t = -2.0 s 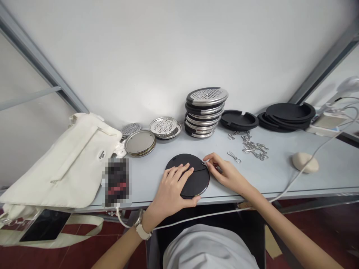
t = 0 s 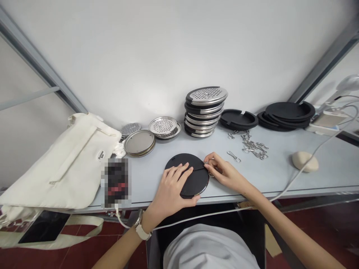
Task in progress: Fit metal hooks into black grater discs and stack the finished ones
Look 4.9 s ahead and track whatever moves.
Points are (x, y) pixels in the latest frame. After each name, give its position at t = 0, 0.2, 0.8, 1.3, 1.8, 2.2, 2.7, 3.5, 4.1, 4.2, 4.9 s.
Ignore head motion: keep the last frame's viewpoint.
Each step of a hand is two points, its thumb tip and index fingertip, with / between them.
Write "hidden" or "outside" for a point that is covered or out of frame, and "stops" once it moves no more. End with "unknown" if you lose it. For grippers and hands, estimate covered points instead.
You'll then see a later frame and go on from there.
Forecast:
right hand: (206, 165)/(206, 164) (207, 163)/(206, 160) (209, 161)/(208, 162) (207, 162)/(207, 164) (207, 162)/(206, 163) (207, 162)/(206, 163) (206, 163)/(204, 163) (207, 172)/(201, 162) (207, 172)/(200, 162) (206, 172)/(200, 162) (207, 168)/(199, 160)

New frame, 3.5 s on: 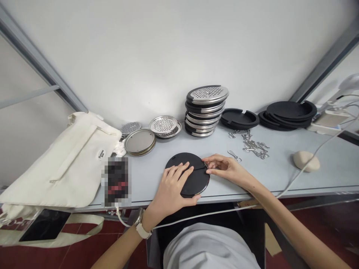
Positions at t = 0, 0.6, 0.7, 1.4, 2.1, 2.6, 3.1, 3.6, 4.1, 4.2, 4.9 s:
right hand: (208, 171)/(202, 161) (208, 172)/(201, 162) (207, 171)/(201, 161) (208, 167)/(200, 159) (208, 167)/(200, 159) (208, 167)/(200, 159) (208, 166)/(199, 159) (208, 165)/(198, 159) (208, 164)/(201, 161) (208, 164)/(202, 161) (208, 171)/(200, 161)

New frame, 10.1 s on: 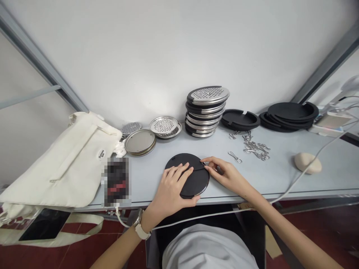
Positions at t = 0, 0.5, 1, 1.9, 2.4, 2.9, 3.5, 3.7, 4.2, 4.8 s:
right hand: (206, 166)/(201, 163) (207, 167)/(202, 163) (206, 166)/(201, 162) (209, 162)/(208, 165) (202, 160)/(201, 161) (202, 162)/(201, 164) (203, 167)/(200, 164) (203, 168)/(201, 164) (203, 168)/(201, 164) (203, 169)/(203, 166)

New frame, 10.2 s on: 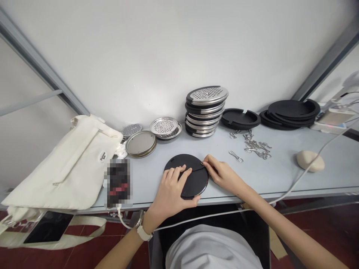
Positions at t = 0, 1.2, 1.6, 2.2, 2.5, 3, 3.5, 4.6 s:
right hand: (204, 163)/(206, 168) (204, 163)/(210, 171) stops

